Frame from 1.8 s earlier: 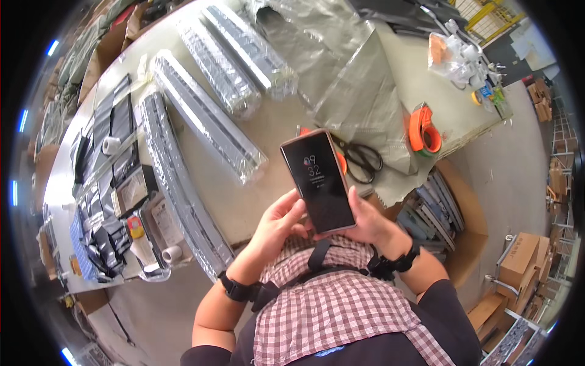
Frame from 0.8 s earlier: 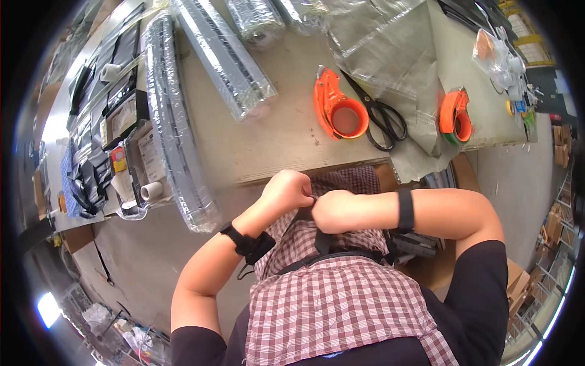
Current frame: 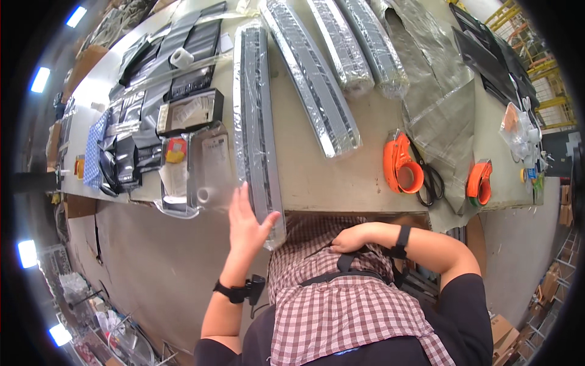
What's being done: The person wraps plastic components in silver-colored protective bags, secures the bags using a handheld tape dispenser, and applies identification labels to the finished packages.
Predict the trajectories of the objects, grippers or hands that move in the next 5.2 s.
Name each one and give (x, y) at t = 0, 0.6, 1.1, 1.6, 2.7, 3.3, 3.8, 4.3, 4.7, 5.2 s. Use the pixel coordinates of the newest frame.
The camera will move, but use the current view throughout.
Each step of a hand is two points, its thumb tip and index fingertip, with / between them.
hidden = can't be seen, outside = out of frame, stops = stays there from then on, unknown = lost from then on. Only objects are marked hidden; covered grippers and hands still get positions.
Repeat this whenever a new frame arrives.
plastic-wrapped bundle of grey strips: (256, 133) (254, 118) (259, 123) (258, 185) (305, 166) (314, 182) (314, 182) (313, 180) (321, 184) (320, 177)
orange tape dispenser with clear yellowish tape: (401, 167) (401, 167) (401, 167) (401, 167) (402, 161) (329, 291) (320, 282) (403, 291) (384, 265) (398, 292)
left hand: (277, 214)/(247, 183) (280, 194)/(252, 154) (257, 151)/(238, 134) (295, 141)/(289, 97) (316, 220)/(344, 200) (361, 273)/(357, 272) (374, 229)/(395, 215) (334, 238)/(373, 220) (340, 243)/(376, 224) (343, 243)/(379, 226)
right hand: (329, 249)/(335, 248) (325, 151)/(356, 116) (292, 210)/(271, 207) (316, 290)/(365, 137) (385, 172)/(400, 178) (300, 304)/(310, 299) (316, 294)/(300, 273) (416, 328)/(397, 280) (416, 281)/(389, 245) (403, 323)/(383, 278)

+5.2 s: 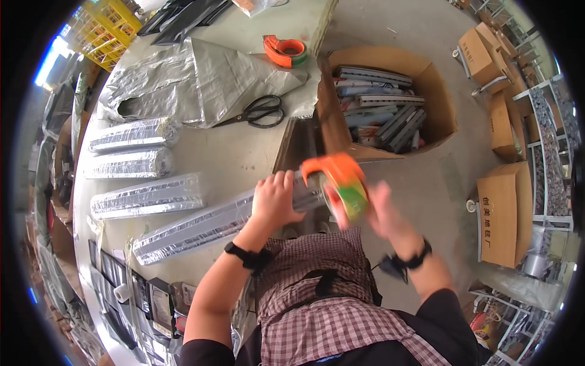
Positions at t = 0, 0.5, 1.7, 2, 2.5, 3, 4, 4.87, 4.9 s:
plastic-wrapped bundle of grey strips: (229, 220) (239, 211) (227, 221) (195, 221) (131, 243) (118, 249) (112, 243) stops
plastic-wrapped bundle of grey strips: (146, 197) (146, 197) (146, 197) (146, 197) (146, 197) (139, 206) (116, 213) stops
plastic-wrapped bundle of grey strips: (129, 165) (129, 165) (129, 165) (129, 165) (129, 165) (129, 165) (117, 181) stops
plastic-wrapped bundle of grey strips: (133, 135) (133, 135) (133, 135) (133, 135) (133, 135) (133, 135) (133, 142) (151, 162) (156, 158)
orange tape dispenser with clear yellowish tape: (338, 183) (348, 224) (249, 103) (249, 103) (249, 103) (249, 103) (249, 103) (279, 17) (284, 16)
left hand: (301, 213)/(293, 172) (301, 205)/(291, 165) (223, 234)/(240, 227) (214, 217)/(218, 231) (116, 242)/(122, 240) (177, 257)/(154, 243) (146, 157)/(141, 164) (185, 164)/(154, 156) (191, 161)/(159, 154)
right hand: (392, 179)/(333, 189) (358, 219)/(353, 237) (286, 150)/(286, 135) (308, 174)/(318, 178) (165, 252)/(163, 237) (202, 221)/(176, 184) (173, 159)/(160, 126) (283, 38)/(292, 36) (285, 32)/(295, 31)

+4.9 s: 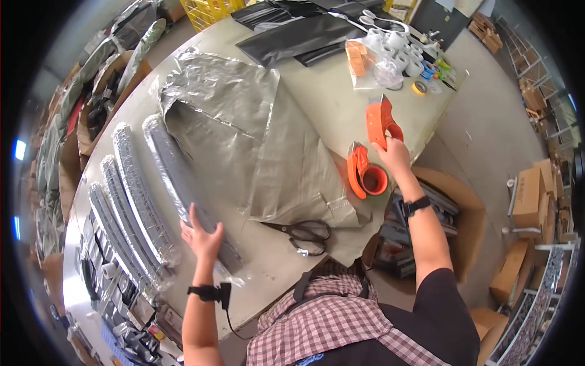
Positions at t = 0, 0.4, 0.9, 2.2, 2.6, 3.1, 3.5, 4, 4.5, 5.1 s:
plastic-wrapped bundle of grey strips: (186, 197) (207, 189) (230, 149) (268, 167) (268, 167) (250, 154) (270, 193) (292, 204) (332, 229) (332, 249)
silver plastic bag: (262, 142) (262, 142) (285, 122) (212, 180) (208, 178) (213, 183) (214, 191) (198, 197) (199, 189) (193, 176)
left hand: (219, 224)/(190, 202) (221, 203)/(191, 203) (242, 145)/(213, 147) (209, 244)/(188, 228) (237, 212)/(227, 194) (213, 211)/(198, 201) (201, 171)/(198, 149) (257, 272)/(247, 244) (248, 266)/(247, 252) (243, 234)/(239, 240)
right hand: (373, 141)/(382, 143) (331, 204)/(326, 180) (323, 178)/(326, 148) (261, 286)/(262, 282) (259, 299)/(266, 297) (258, 187)/(257, 142) (302, 261)/(308, 218) (320, 258)/(336, 215) (376, 257)/(360, 267) (386, 301)/(373, 266)

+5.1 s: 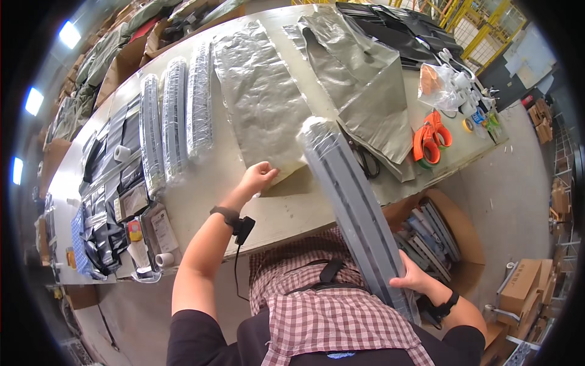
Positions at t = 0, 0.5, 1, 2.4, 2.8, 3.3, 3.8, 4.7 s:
plastic-wrapped bundle of grey strips: (356, 215) (347, 231) (287, 188) hidden hidden hidden hidden hidden
silver plastic bag: (261, 101) (275, 103) (251, 73) (273, 133) (276, 138) (263, 136) stops
red and yellow card: (134, 231) (134, 231) (134, 231) (134, 231) (134, 231) (134, 231) (145, 226) (204, 247)
left hand: (278, 171)/(271, 176) (293, 176)/(290, 169) (247, 144)/(241, 128) (271, 236)/(275, 227) (289, 249)/(289, 244) (165, 230)/(159, 230) (137, 228)/(135, 227) (137, 247)/(132, 250)
right hand: (391, 279)/(386, 248) (385, 280)/(383, 258) (299, 196)/(302, 189) (347, 213)/(342, 202) (315, 232)/(314, 232) (320, 244)/(320, 236) (222, 253)/(221, 252) (195, 251)/(198, 241)

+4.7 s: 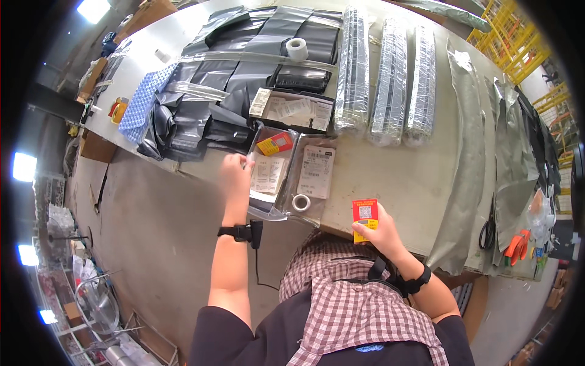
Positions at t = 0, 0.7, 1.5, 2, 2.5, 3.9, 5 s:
silver plastic bag: (464, 165) (464, 165) (470, 181) (487, 194) (473, 187) (471, 186) (469, 172)
red and yellow card: (365, 221) (415, 255) (425, 282) hidden hidden hidden hidden
small white label: (250, 159) (422, 249) (426, 280) hidden hidden hidden hidden
left hand: (251, 159)/(242, 158) (419, 238)/(415, 244) (426, 248)/(427, 244) (448, 273)/(455, 271) (416, 231)/(444, 236) (408, 255)/(422, 257) (421, 214)/(419, 220)
right hand: (357, 220)/(362, 210) (414, 252)/(411, 237) (430, 278)/(423, 272) (451, 246)/(453, 232) (435, 265)/(438, 249) (439, 231)/(445, 223) (461, 232)/(452, 235)

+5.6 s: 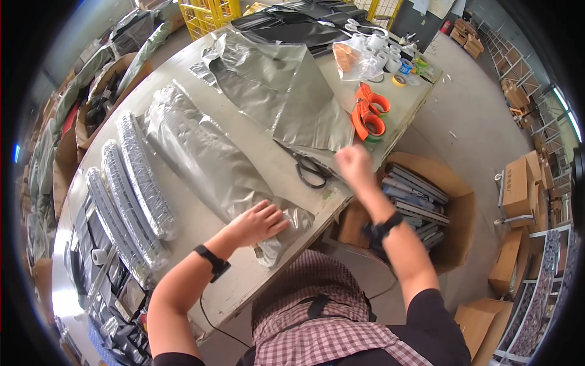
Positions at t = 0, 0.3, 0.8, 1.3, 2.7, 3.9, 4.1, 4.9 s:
orange tape dispenser with clear yellowish tape: (373, 101) (373, 101) (384, 122) (381, 135) (395, 112) stops
orange tape dispenser with green tape: (367, 124) (368, 115) (404, 135) (366, 148) (417, 157) (341, 262) (338, 263) (321, 274)
silver plastic bag: (219, 174) (260, 188) (286, 197) (309, 197) (272, 201) (307, 217) (307, 217) (285, 203)
left hand: (264, 236)/(291, 217) (336, 246)/(352, 226) (346, 259)/(370, 222) (364, 167)/(356, 157) (320, 262)/(343, 250) (343, 225)/(347, 222) (343, 227)/(346, 225) (352, 199)/(351, 190)
right hand: (340, 152)/(342, 155) (353, 125)/(366, 128) (402, 124)/(393, 128) (347, 144)/(348, 149) (425, 171)/(407, 159) (322, 278)/(316, 270) (319, 279)/(314, 270) (314, 281)/(303, 275)

